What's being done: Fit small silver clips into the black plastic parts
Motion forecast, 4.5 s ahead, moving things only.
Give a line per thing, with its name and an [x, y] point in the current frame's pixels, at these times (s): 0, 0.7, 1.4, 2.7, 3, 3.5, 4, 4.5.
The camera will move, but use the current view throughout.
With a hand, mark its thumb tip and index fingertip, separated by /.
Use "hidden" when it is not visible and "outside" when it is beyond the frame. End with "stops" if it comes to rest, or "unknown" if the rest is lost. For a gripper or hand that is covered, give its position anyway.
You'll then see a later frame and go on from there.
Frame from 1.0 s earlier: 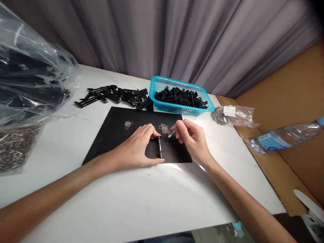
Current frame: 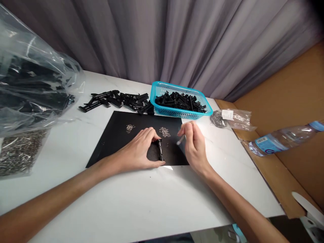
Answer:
black plastic part: [160, 151] [196, 107] hidden hidden hidden hidden hidden hidden
black plastic part: hidden hidden hidden [142, 124] [153, 134] [150, 133] [148, 136] [146, 139]
thin metal tool: [181, 140] hidden hidden [175, 137] [172, 137] [169, 141] [167, 144] [169, 144]
left hand: [165, 162]/[159, 143] [144, 128]/[142, 122] [140, 122]/[145, 115] [144, 128]/[146, 125] [156, 138]/[157, 126] [156, 135]/[155, 126] [151, 129]/[156, 141] [150, 128]/[149, 141]
right hand: [188, 123]/[181, 134] [194, 108]/[191, 104] [173, 147]/[162, 143] [173, 137]/[171, 139] [172, 139]/[167, 139] [167, 143]/[163, 140] [165, 144]/[161, 145] [166, 144]/[162, 144]

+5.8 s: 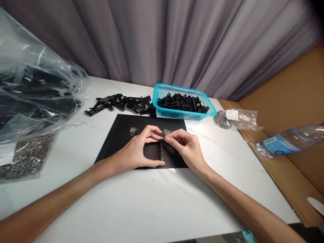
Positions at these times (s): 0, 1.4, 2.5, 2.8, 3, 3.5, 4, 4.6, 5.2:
thin metal tool: hidden [171, 143] [172, 142] [172, 142] [173, 133] [170, 138] [169, 140] stops
left hand: [164, 164]/[161, 135] [165, 166]/[161, 138] [166, 165]/[161, 140] stops
right hand: [166, 138]/[165, 140] [167, 142]/[164, 143] [161, 141]/[165, 143] [159, 141]/[165, 144] [175, 129]/[170, 135] [174, 131]/[170, 137] [174, 133]/[170, 139] [174, 134]/[170, 139] [174, 138]/[168, 141]

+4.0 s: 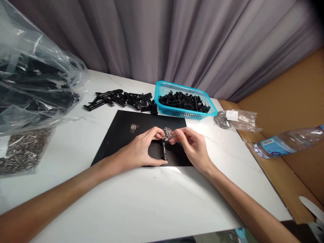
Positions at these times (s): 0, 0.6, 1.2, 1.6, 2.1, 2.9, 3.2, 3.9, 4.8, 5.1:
thin metal tool: [171, 138] [171, 139] [171, 140] [171, 139] [171, 138] [170, 138] [171, 138] [178, 135] [171, 139] [171, 139]
right hand: [177, 130]/[172, 137] [177, 132]/[172, 137] [176, 136]/[171, 139] [178, 134]/[172, 137] [178, 134]/[171, 137] [177, 134]/[171, 137] [176, 133]/[171, 137] [184, 129]/[179, 134] [175, 136]/[174, 140] [175, 136]/[174, 140]

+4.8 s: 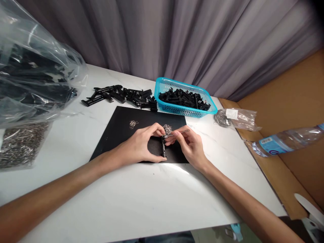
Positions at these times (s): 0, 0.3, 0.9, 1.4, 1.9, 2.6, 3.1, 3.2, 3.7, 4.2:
black plastic part: [164, 146] [163, 146] [163, 146] [155, 131] [117, 99] [125, 106] [130, 111] [133, 117] [146, 132] [147, 133]
thin metal tool: [171, 136] [170, 136] [171, 135] hidden hidden hidden [152, 144] [155, 141] [163, 140] [165, 139]
left hand: [166, 159]/[164, 137] [166, 159]/[165, 137] [165, 159]/[164, 136] [159, 142]/[156, 122] [130, 106]/[118, 92] [133, 112]/[123, 99] [136, 118]/[129, 103] [139, 126]/[136, 108] [148, 143]/[149, 123] [149, 145]/[150, 123]
right hand: [175, 132]/[173, 136] [174, 132]/[173, 137] [177, 130]/[175, 134] [183, 128]/[176, 133] [133, 133]/[126, 121] [138, 147]/[133, 139] [147, 139]/[144, 141] [151, 138]/[147, 140] [157, 138]/[152, 139] [158, 139]/[154, 141]

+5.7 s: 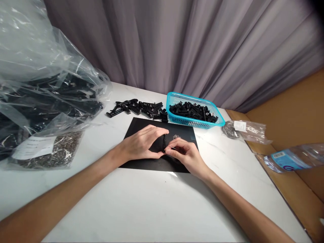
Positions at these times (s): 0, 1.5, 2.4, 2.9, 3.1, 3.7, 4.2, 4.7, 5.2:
black plastic part: [164, 142] [166, 144] [166, 145] [165, 144] [165, 143] [167, 144] [168, 138] [202, 109] hidden
left hand: [163, 150]/[171, 135] [166, 155]/[169, 136] [166, 157]/[167, 133] [167, 155]/[167, 133] [166, 155]/[167, 135] [167, 155]/[168, 136] [166, 150]/[170, 133] [157, 130]/[158, 126] [128, 119]/[126, 111]
right hand: [166, 150]/[166, 152] [165, 155]/[174, 141] [178, 140]/[176, 146] [177, 143]/[174, 147] [175, 146]/[172, 151] [186, 138]/[181, 146] [165, 145]/[168, 140] [195, 104]/[194, 106] [166, 140]/[163, 132]

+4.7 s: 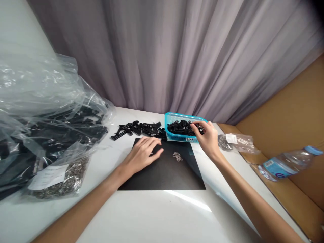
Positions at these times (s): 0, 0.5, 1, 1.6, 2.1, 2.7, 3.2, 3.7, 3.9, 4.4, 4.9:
black plastic part: hidden hidden [140, 139] [153, 142] [157, 149] [158, 148] [151, 137] [150, 138] [152, 138] [152, 138] [155, 137]
left hand: [161, 149]/[162, 145] [134, 139]/[132, 133] [139, 140]/[139, 139] [156, 142]/[157, 140] [165, 147]/[167, 141] [165, 152]/[168, 139] [156, 139]/[156, 128] [156, 139]/[156, 129] [157, 141]/[158, 130] [157, 140]/[156, 129] [159, 138]/[159, 134]
right hand: [192, 123]/[192, 124] [170, 157]/[167, 150] [158, 176]/[154, 168] [165, 168]/[160, 169] [168, 161]/[165, 160] [167, 164]/[165, 164] [164, 162]/[159, 158] [164, 170]/[157, 171] [163, 163]/[160, 164] [168, 157]/[166, 157] [165, 162]/[162, 163]

